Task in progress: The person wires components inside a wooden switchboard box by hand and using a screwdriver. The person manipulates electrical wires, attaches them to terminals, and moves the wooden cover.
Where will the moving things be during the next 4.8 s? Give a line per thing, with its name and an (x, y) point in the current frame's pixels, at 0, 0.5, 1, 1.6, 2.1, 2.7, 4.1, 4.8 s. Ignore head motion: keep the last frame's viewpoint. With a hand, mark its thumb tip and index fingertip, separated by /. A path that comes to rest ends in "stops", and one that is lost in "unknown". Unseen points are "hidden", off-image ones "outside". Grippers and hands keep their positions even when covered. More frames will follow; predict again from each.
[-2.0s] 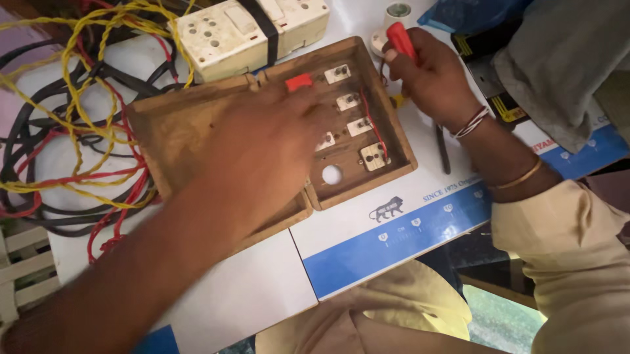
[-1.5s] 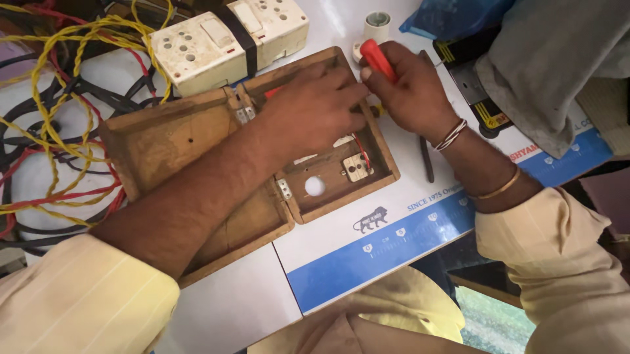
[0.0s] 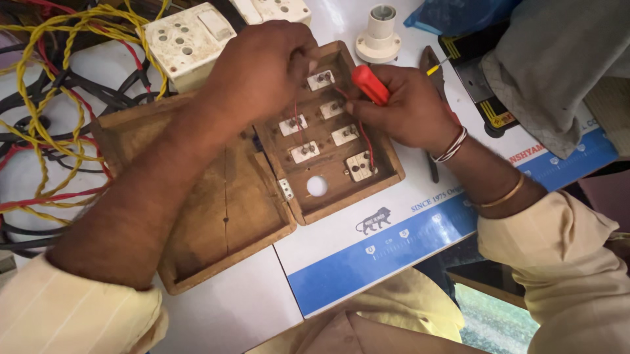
red-handled screwdriver: (371, 86) (370, 81) (371, 80) (391, 57) (404, 41) (391, 54) (368, 82) (371, 77)
left hand: (306, 58)/(307, 53) (326, 92)/(318, 73) (316, 88)/(323, 62) (315, 91)/(313, 87) (281, 89)/(285, 77) (251, 121)/(250, 120) (165, 221)/(126, 177) (171, 231)/(122, 178)
right hand: (351, 109)/(350, 97) (353, 105)/(354, 89) (353, 103)/(353, 81) (367, 75)/(366, 54) (391, 58)/(395, 29) (377, 72)/(381, 50) (357, 101)/(356, 78) (358, 101)/(355, 81)

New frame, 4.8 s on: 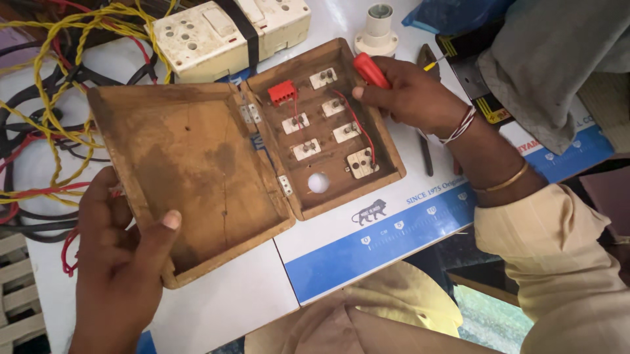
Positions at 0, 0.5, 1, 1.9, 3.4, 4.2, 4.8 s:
red-handled screwdriver: (371, 72) (371, 72) (370, 75) (378, 40) (378, 57) (367, 72) (367, 72)
left hand: (170, 218)/(124, 166) (167, 218)/(118, 164) (175, 217)/(131, 179) (312, 217)/(331, 192) (241, 166)/(240, 135) (335, 168)/(337, 164) (340, 171)/(344, 159)
right hand: (357, 95)/(355, 76) (357, 95)/(356, 78) (354, 96)/(360, 78) (382, 43)/(374, 54) (365, 68)/(365, 52) (350, 84)/(365, 66) (353, 85)/(366, 66)

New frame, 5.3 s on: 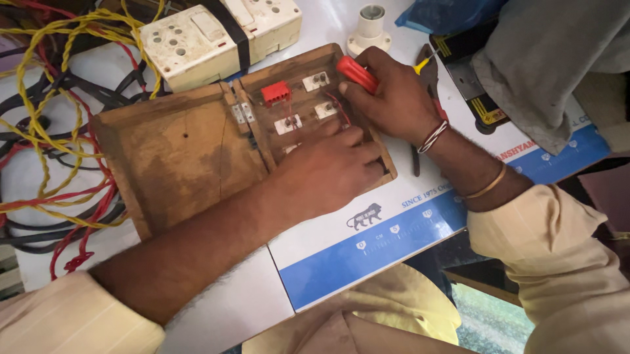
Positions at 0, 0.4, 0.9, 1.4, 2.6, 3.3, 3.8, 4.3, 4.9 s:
red-handled screwdriver: (357, 75) (359, 75) (358, 76) (357, 76) (355, 76) (309, 36) (273, 57) (282, 56) (293, 47)
left hand: (362, 184)/(362, 178) (370, 183)/(367, 179) (357, 174)/(372, 162) (250, 100)/(251, 96) (246, 108)/(250, 104) (219, 105)/(234, 79) (222, 105)/(235, 80) (221, 111)/(234, 82) (222, 111)/(228, 82)
right hand: (345, 88)/(358, 69) (345, 90)/(358, 69) (344, 91)/(358, 71) (344, 91)/(359, 72) (343, 89)/(357, 68) (312, 44)/(312, 24) (274, 74)/(273, 39) (282, 72)/(278, 41) (290, 63)/(289, 41)

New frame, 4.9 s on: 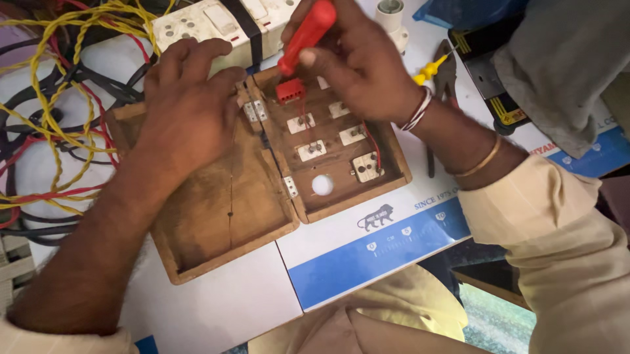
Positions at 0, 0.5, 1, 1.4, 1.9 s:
red-handled screwdriver: (305, 39) (306, 39) (307, 35) (415, 11) (379, 53)
left hand: (233, 106)/(240, 76) (235, 105)/(242, 78) (231, 106)/(240, 79) (247, 108)/(253, 71) (302, 82)/(307, 69)
right hand: (302, 56)/(302, 34) (304, 56)/(301, 36) (315, 46)/(311, 36) (442, 5)/(429, 4) (372, 80)/(371, 61)

